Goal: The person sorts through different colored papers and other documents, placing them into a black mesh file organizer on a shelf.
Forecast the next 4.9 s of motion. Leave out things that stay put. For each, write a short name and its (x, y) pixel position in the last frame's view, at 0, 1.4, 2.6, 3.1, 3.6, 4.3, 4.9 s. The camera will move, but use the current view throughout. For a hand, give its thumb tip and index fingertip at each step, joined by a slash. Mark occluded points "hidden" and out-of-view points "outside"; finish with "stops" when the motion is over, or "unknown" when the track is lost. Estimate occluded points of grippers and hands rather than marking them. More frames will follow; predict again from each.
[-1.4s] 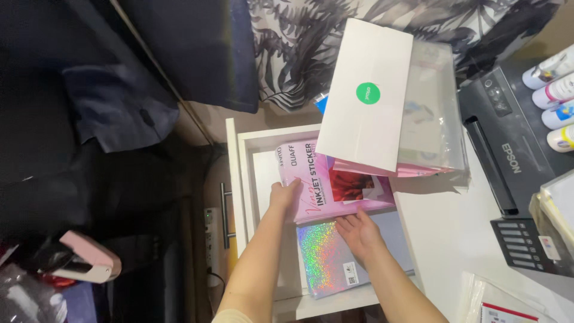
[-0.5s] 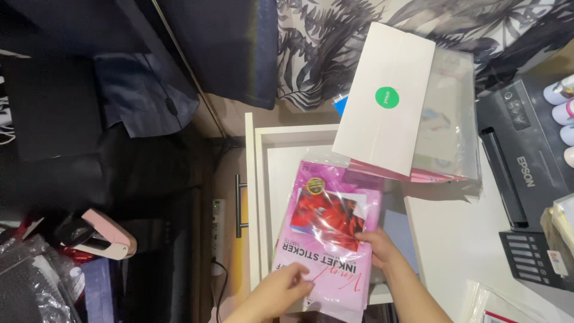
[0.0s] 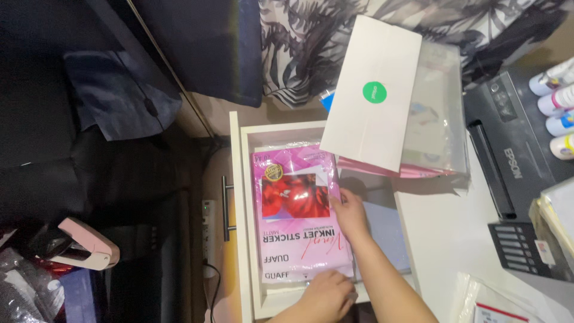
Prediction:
pink inkjet sticker paper packs: (300, 218) (286, 195) (282, 194) (281, 195) (297, 201) stops
stack of holographic film packs: (381, 229) (368, 221) (351, 210) (361, 288) outside (303, 221) (302, 205)
left hand: (352, 304)/(351, 295) (306, 257)/(307, 258) (303, 252)/(312, 250) (291, 243)/(297, 243) (303, 202)/(340, 200) (292, 223)/(260, 210) (282, 192)/(271, 193)
right hand: (337, 202)/(341, 197) (363, 255)/(366, 268) (355, 223)/(357, 223) (390, 283)/(382, 281) (379, 309)/(371, 311) (339, 222)/(357, 201) (359, 242)/(365, 243)

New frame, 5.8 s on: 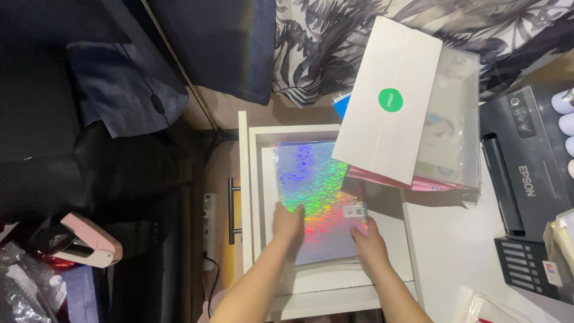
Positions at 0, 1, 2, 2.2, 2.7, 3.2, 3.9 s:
stack of holographic film packs: (320, 202) (377, 211) (371, 207) stops
red and white small photo paper packs: (484, 310) (484, 310) (484, 310) (484, 310) (484, 310) outside outside
left hand: (301, 212)/(292, 210) (365, 199)/(349, 202) (357, 234)/(323, 225) (359, 246)/(337, 242) (358, 244)/(337, 239) outside outside
right hand: (354, 233)/(370, 222) (345, 296)/(348, 279) (361, 269)/(371, 261) (368, 256)/(368, 256) (366, 261)/(368, 252) outside outside

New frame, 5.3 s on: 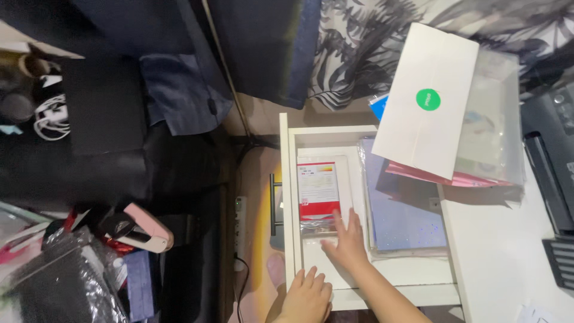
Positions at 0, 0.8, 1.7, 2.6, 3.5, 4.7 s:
red and white small photo paper packs: (320, 193) (321, 174) stops
white envelope with green seal: (427, 100) (427, 100) (427, 100) (435, 113) (489, 322) outside
left hand: (330, 305)/(326, 292) (335, 310)/(324, 296) (333, 311)/(322, 299) (335, 291)/(342, 287) outside (446, 196)/(440, 185)
right hand: (327, 245)/(337, 216) (320, 200)/(337, 185) (319, 218)/(317, 201) (437, 192)/(424, 176) (537, 311)/(548, 295) (460, 300)/(459, 286)

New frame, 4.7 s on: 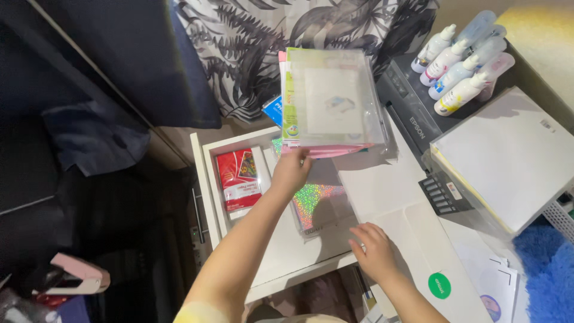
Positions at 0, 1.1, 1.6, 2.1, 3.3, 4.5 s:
translucent plastic sheet sleeve: (333, 99) (332, 85) (374, 169) (407, 235) (394, 230) (394, 230)
green vinyl sticker paper pack: (291, 100) (291, 100) (326, 101) (324, 96) (302, 107) (264, 236)
left hand: (310, 162)/(309, 157) (320, 119)/(300, 106) (300, 116)/(291, 122) (288, 122)/(281, 128) (301, 128)/(299, 118) (245, 283)/(241, 253)
right hand: (354, 245)/(353, 234) (334, 153)/(337, 129) unknown

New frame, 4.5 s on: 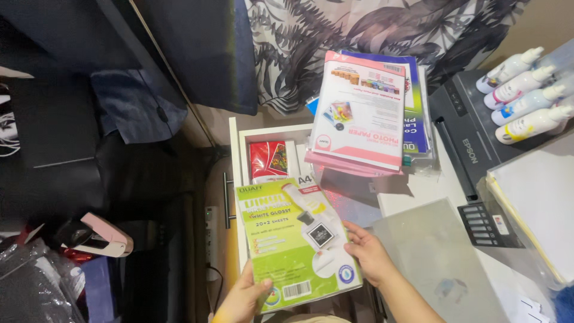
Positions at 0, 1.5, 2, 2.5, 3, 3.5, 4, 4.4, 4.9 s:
green vinyl sticker paper pack: (296, 240) (353, 188) stops
pink and white A4 photo paper pack: (361, 112) (361, 108) (383, 127) (511, 305) (461, 312) (456, 299) (395, 249) stops
white paper stack in clear wrap: (541, 206) (541, 206) (541, 206) (541, 206) (541, 206) (543, 210) (476, 252) (313, 231) (332, 193)
left hand: (273, 286)/(269, 253) (315, 229)/(310, 222) (293, 248)/(293, 245) (386, 192)/(408, 216) (405, 239)/(395, 225) (429, 320)/(413, 272) (357, 243)/(366, 242) (280, 239)/(277, 222) (313, 208)/(316, 198)
right hand: (345, 254)/(343, 228) (362, 179)/(354, 151) (419, 184)/(402, 165) outside outside outside outside/(478, 312) (355, 265)/(351, 247) (329, 269)/(334, 246)

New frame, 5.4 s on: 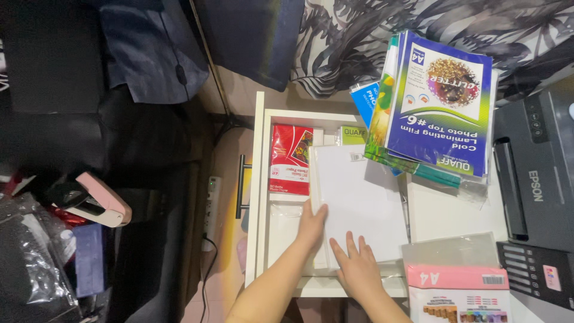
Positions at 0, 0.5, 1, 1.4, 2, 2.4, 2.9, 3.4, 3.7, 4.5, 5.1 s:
white paper stack in clear wrap: (357, 206) (376, 188) (392, 211) stops
blue glitter laminating film packs: (439, 106) (439, 106) (447, 105) (455, 111) (413, 243) (507, 317) outside outside outside outside outside
teal photo paper pack with chick picture: (383, 106) (383, 106) (383, 106) (383, 106) (383, 106) (383, 106) (383, 106) (383, 106) (383, 106) (535, 178) outside
left hand: (324, 211)/(319, 202) (366, 203)/(335, 186) (415, 145)/(394, 140) (436, 146)/(437, 134) outside/(399, 280) outside (419, 302)/(422, 296) (421, 293)/(420, 289) (397, 212)/(393, 214) (550, 251)/(533, 234) outside
right hand: (339, 275)/(334, 245) (349, 250)/(354, 235) (362, 264)/(365, 244) (400, 301)/(394, 281) (437, 286)/(447, 274) outside outside outside outside outside outside

